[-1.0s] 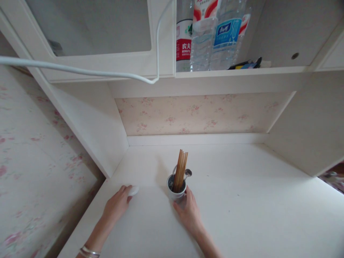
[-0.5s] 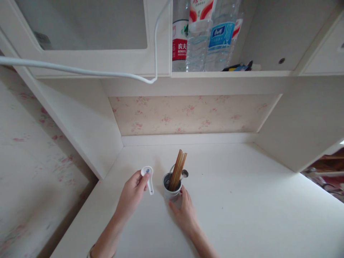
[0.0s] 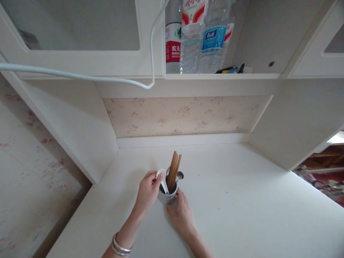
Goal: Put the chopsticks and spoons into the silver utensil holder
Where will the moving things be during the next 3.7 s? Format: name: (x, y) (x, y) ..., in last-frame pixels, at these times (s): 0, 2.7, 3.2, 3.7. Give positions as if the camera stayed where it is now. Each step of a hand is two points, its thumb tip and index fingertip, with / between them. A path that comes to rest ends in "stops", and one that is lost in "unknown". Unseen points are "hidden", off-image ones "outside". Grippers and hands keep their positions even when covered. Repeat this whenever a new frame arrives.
silver utensil holder: (168, 193) hidden hidden (224, 159)
white ceramic spoon: (162, 178) hidden hidden (222, 152)
bunch of wooden chopsticks and metal spoons: (174, 171) hidden hidden (231, 144)

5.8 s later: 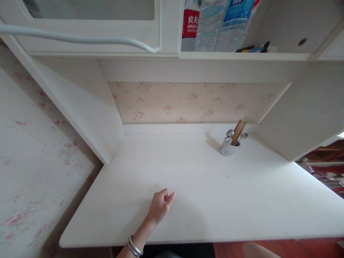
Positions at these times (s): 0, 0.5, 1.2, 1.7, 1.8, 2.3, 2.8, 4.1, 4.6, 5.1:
silver utensil holder: (228, 148) (228, 148) (228, 147) (212, 159) (207, 162) (174, 207) (174, 189) (165, 206) (185, 186) (184, 192)
white ceramic spoon: (228, 141) (228, 141) (228, 141) hidden hidden hidden hidden (155, 168) (146, 151) (146, 147)
bunch of wooden chopsticks and metal spoons: (238, 133) (238, 133) (238, 133) (213, 138) (207, 139) (160, 175) (155, 168) (154, 173) (140, 154) (144, 137)
left hand: (174, 194)/(166, 203) (174, 195)/(166, 205) (173, 192)/(166, 201) (171, 181)/(167, 186) (167, 173)/(167, 172) (153, 163)/(158, 158) (154, 162)/(157, 161) (157, 161)/(155, 158) (148, 141)/(145, 136) (148, 138)/(146, 136)

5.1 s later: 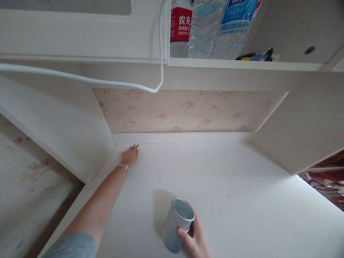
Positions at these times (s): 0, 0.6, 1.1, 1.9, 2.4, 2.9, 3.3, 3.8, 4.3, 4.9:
silver utensil holder: (177, 225) (177, 224) (177, 224) (177, 225) (175, 225) (175, 226) (175, 215) (158, 153) (155, 148) (155, 148)
white ceramic spoon: (136, 161) (135, 154) (137, 155) (140, 155) (139, 156) hidden hidden hidden hidden hidden
bunch of wooden chopsticks and metal spoons: (134, 149) (129, 165) (127, 167) (130, 165) (129, 166) (129, 166) (128, 168) stops
left hand: (139, 150)/(137, 147) (134, 144)/(130, 145) (138, 152)/(139, 148) (136, 160)/(137, 158) (135, 162)/(132, 165) (133, 162)/(131, 165) (130, 164)/(130, 162) (120, 235)/(121, 217) (122, 231)/(126, 217) (156, 219)/(158, 220)
right hand: (181, 228)/(182, 203) (181, 227)/(182, 204) (180, 227)/(182, 203) (179, 227)/(181, 205) (177, 226)/(179, 205) (177, 227)/(177, 209) (179, 214)/(178, 202) (154, 156)/(161, 147) (152, 158)/(160, 145) (168, 224)/(165, 227)

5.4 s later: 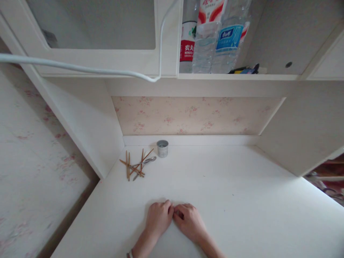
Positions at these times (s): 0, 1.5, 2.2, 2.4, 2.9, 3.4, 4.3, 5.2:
silver utensil holder: (162, 148) (162, 148) (162, 148) (162, 148) (162, 148) (162, 148) (162, 149) (172, 167)
white ceramic spoon: hidden hidden hidden hidden (145, 171) (144, 186) stops
bunch of wooden chopsticks and metal spoons: (137, 166) (137, 166) (138, 165) (138, 165) (135, 182) (132, 202) (125, 212) (128, 211)
right hand: (176, 213)/(175, 217) (176, 213)/(174, 217) (177, 208)/(174, 211) (177, 207)/(174, 210) (176, 209)/(173, 211) (175, 207)/(172, 208) (164, 155)/(168, 143) (177, 170)/(175, 168)

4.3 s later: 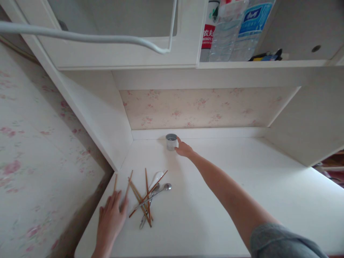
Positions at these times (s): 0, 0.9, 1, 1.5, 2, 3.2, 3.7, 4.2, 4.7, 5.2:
silver utensil holder: (171, 142) (184, 158) (188, 165) (192, 178) stops
bunch of wooden chopsticks and metal spoons: (144, 200) (152, 198) stops
wooden chopstick: hidden hidden hidden (151, 193) (151, 193) (151, 193) (151, 193) (151, 193) (151, 193) (136, 199)
left hand: (125, 199)/(121, 191) (134, 196)/(132, 192) (136, 196)/(134, 192) (185, 206)/(187, 205) (186, 208)/(189, 208) (187, 208)/(190, 210) (187, 209)/(190, 211) (186, 209)/(189, 211) (158, 190)/(158, 188) (134, 189)/(128, 196)
right hand: (175, 147)/(178, 136) (190, 161)/(188, 159) (195, 169)/(192, 166) (201, 186)/(196, 181) (211, 189)/(210, 191) (207, 192)/(207, 196) (206, 193)/(206, 195) (206, 192)/(206, 195) (206, 193)/(205, 194) (207, 195)/(204, 196)

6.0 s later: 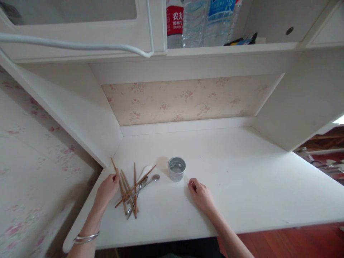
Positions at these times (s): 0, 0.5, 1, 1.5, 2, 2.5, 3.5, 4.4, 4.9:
wooden chopstick: (118, 176) (116, 163) (137, 147) (173, 148) (177, 154) stops
wooden chopstick: (137, 186) (137, 186) (137, 186) (137, 186) (137, 186) (137, 186) (130, 185) (141, 172) (186, 138)
left hand: (118, 176)/(118, 180) (117, 163)/(117, 165) (137, 146)/(139, 146) (173, 147)/(174, 148) (176, 155)/(178, 156) (174, 155)/(176, 155) (170, 200)/(173, 191) unknown
right hand: (191, 184)/(189, 185) (191, 184)/(189, 185) (191, 184)/(189, 184) (191, 184)/(189, 185) (191, 184)/(189, 186) (191, 185)/(189, 186) (136, 186)/(137, 184) (155, 183)/(147, 180) (186, 143)/(185, 141)

